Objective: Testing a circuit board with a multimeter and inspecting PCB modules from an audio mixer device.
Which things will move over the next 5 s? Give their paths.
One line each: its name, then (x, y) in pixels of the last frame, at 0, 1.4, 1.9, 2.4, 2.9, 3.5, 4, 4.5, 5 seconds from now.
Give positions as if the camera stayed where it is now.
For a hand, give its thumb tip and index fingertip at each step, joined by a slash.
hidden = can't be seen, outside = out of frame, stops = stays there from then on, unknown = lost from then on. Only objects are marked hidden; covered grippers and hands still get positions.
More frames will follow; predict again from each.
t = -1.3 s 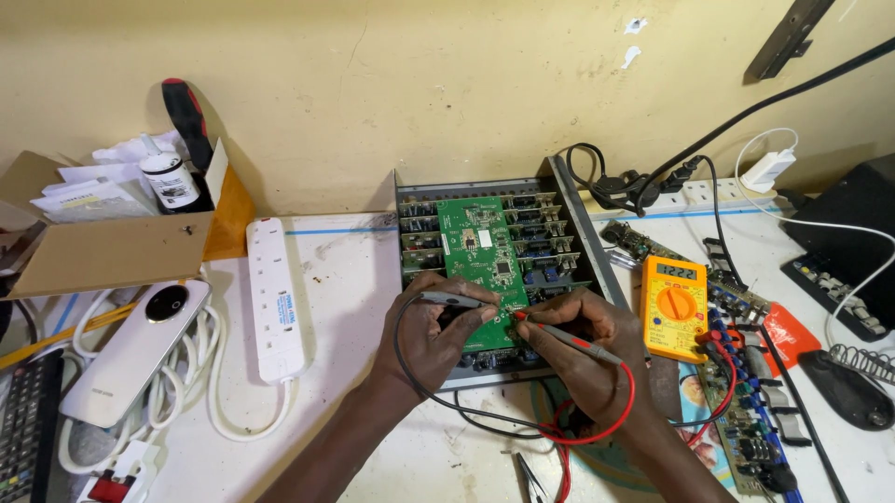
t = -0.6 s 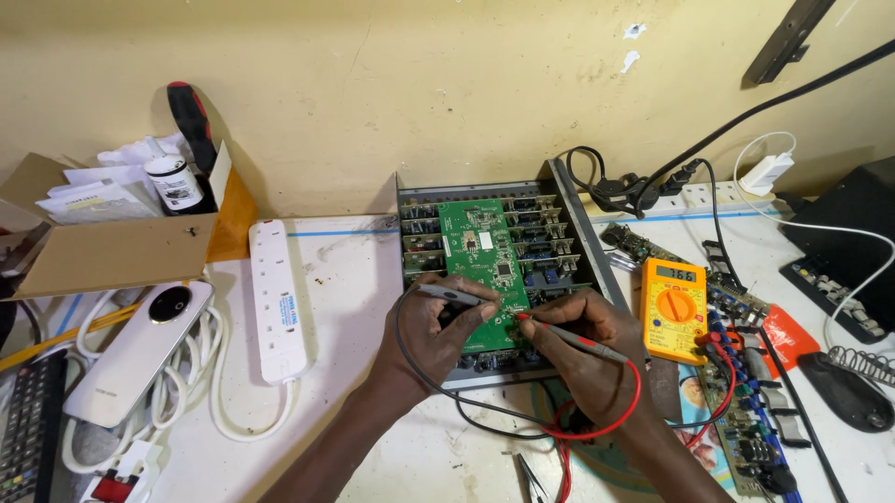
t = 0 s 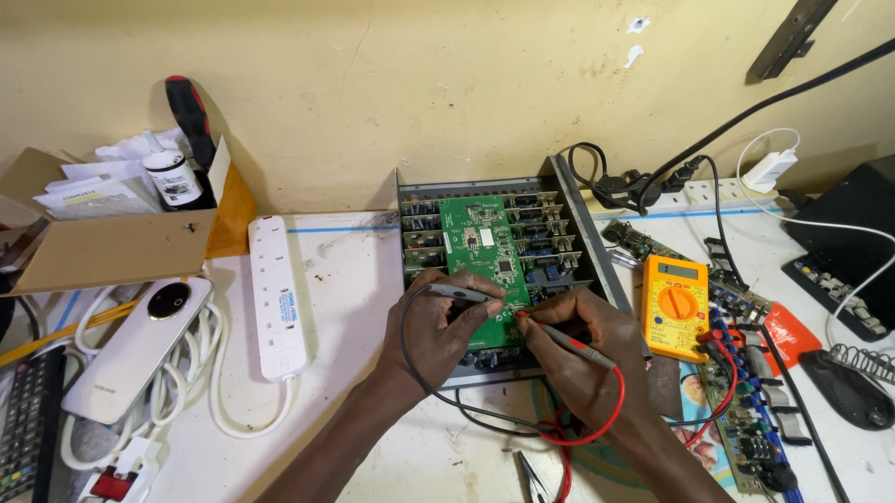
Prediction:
grey metal mixer chassis with circuit boards: (498, 267) (498, 267) (500, 280) (508, 289) (508, 289) (518, 289) (472, 269) (388, 216) (403, 223)
grey test probe with black lead: (459, 292) (458, 297) (465, 315) (410, 298) (588, 377) hidden hidden (635, 448) (635, 448)
grey test probe with red lead: (569, 342) (565, 348) (602, 347) (616, 351) (713, 436) (592, 416) (613, 428) stops
long narrow green circuit board with knobs: (747, 415) (747, 415) (747, 415) (747, 415) (747, 415) (747, 415) (747, 415) (790, 407) (799, 369)
left hand: (498, 301)/(502, 300) (494, 305)/(501, 301) (507, 321)/(511, 311) (460, 298)/(469, 307) (570, 403)/(554, 378) (418, 214)/(409, 242) (359, 156)/(365, 179) (275, 128)/(255, 87) (215, 79)/(232, 97)
right hand: (525, 321)/(535, 328) (520, 319)/(533, 329) (544, 325)/(564, 337) (557, 325)/(576, 335) (627, 375)/(594, 377) (592, 420)/(590, 375) (611, 414)/(585, 391) (739, 401)/(777, 426) (780, 387)/(822, 362)

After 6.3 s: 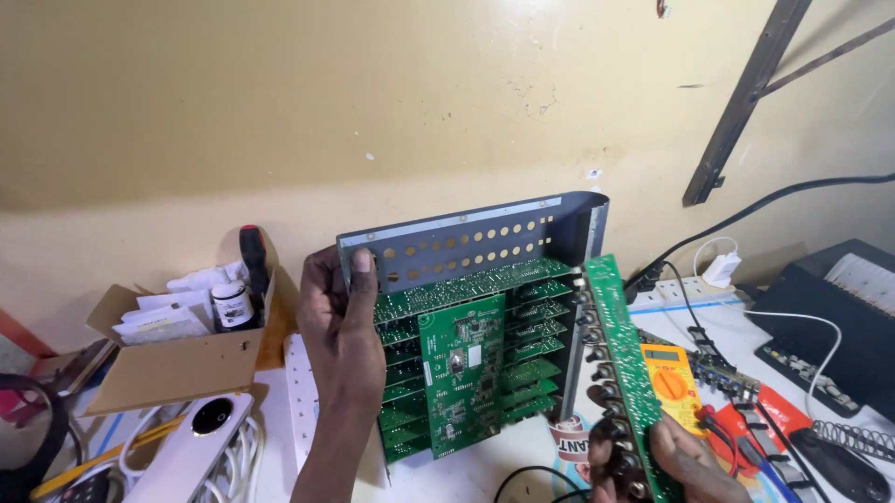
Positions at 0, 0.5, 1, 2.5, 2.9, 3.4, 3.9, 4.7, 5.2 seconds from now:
grey metal mixer chassis with circuit boards: (473, 335) (501, 332) (500, 325) (494, 326) (498, 324) stops
long narrow green circuit board with knobs: (625, 377) (574, 275) (589, 275) (506, 268) (507, 273) (498, 276) stops
left hand: (362, 258)/(365, 263) (381, 266)/(405, 269) (382, 262)/(399, 259) (443, 290)/(402, 238) (444, 298)/(398, 241) (444, 305)/(400, 247) (443, 302)/(404, 252) (449, 296)/(404, 246) (453, 297)/(412, 261)
right hand: (666, 428)/(604, 411) (631, 309)/(576, 304) (630, 306)/(596, 245) (477, 307)/(482, 268) (538, 297)/(548, 275) (553, 289)/(560, 276) (550, 288)/(556, 275) (587, 279)/(661, 198) (600, 279)/(654, 205)

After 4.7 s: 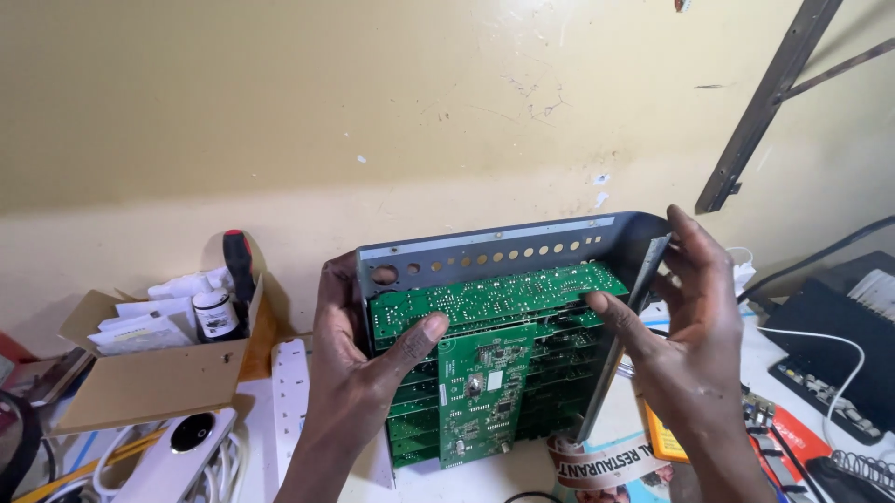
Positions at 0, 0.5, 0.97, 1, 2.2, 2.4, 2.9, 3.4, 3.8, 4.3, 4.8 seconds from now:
grey metal mixer chassis with circuit boards: (496, 347) (499, 349) (503, 353) (502, 353) (504, 354) (505, 354) (501, 350) (497, 341) (499, 353) (511, 361) (510, 363)
long narrow green circuit board with knobs: (496, 298) (498, 301) (500, 306) (499, 306) (503, 306) (504, 309) (499, 302) (491, 291) (504, 289) (551, 480) (605, 475)
left hand: (440, 318)/(394, 260) (445, 320)/(402, 277) (438, 340)/(403, 275) (434, 344)/(404, 271) (404, 339)/(392, 290) (408, 352)/(387, 310) (413, 370)/(351, 264) (434, 325)/(386, 247) (360, 339)/(391, 288) (430, 342)/(433, 318) (474, 397)/(475, 359)
right hand: (594, 299)/(677, 211) (608, 299)/(669, 218) (603, 304)/(634, 245) (603, 304)/(634, 245) (609, 302)/(636, 244) (611, 305)/(637, 238) (600, 302)/(698, 243) (551, 296)/(527, 273) (588, 293)/(568, 288) (575, 338)/(577, 351) (605, 319)/(578, 353)

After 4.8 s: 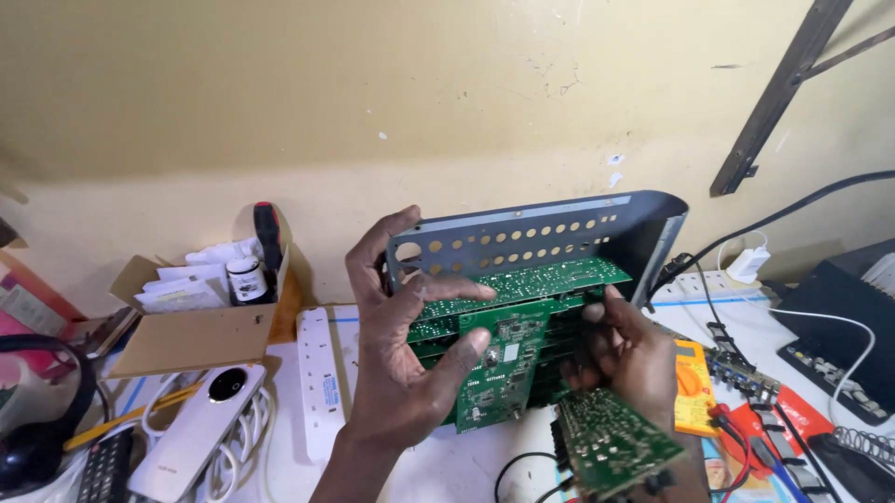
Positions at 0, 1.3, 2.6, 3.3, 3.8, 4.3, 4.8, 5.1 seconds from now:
grey metal mixer chassis with circuit boards: (517, 310) (509, 310) (498, 243) stops
long narrow green circuit board with knobs: (604, 426) (565, 312) (551, 334) (529, 368) (530, 372) (523, 382) stops
left hand: (485, 335)/(486, 301) (440, 316)/(368, 257) (502, 294)/(490, 259) (545, 327)/(532, 281) (547, 327)/(533, 283) (543, 330)/(533, 296) stops
right hand: (611, 286)/(584, 317) (591, 321)/(566, 353) (552, 317)/(552, 340) (570, 316)/(557, 319) (562, 320)/(564, 325) (555, 329)/(557, 321) (556, 324)/(558, 320) (562, 319)/(558, 318)

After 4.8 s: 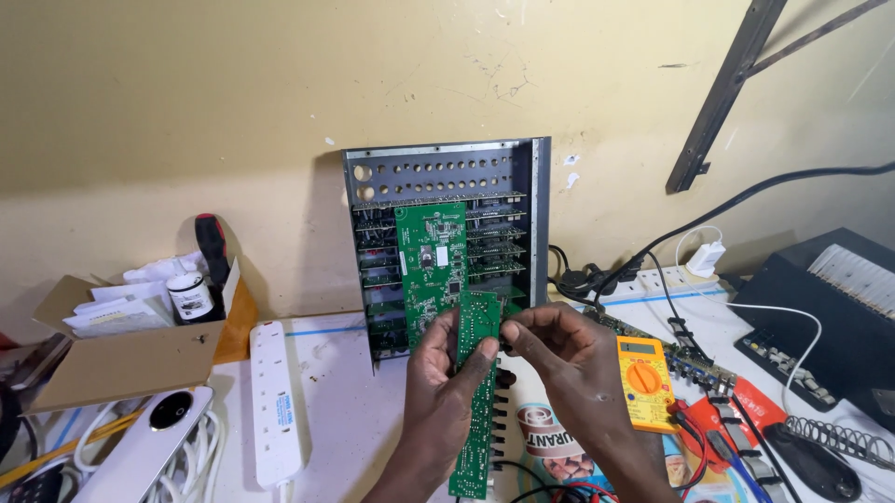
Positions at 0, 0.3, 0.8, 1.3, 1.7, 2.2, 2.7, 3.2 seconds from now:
long narrow green circuit board with knobs: (477, 394) (473, 393) (470, 391) (472, 399) (473, 402) (476, 400) (479, 402) (448, 377)
left hand: (494, 338)/(483, 302) (492, 336)/(482, 300) (494, 337)/(488, 304) (485, 338)/(450, 308) (465, 342)/(451, 324) (480, 341)/(469, 320) (485, 341)/(460, 325) (425, 311)/(426, 294)
right hand: (507, 330)/(509, 326) (512, 326)/(510, 324) (504, 342)/(513, 322) (517, 340)/(524, 321) (509, 390)/(512, 401) (495, 338)/(498, 341) (497, 335)/(502, 344) (471, 360)/(484, 350)

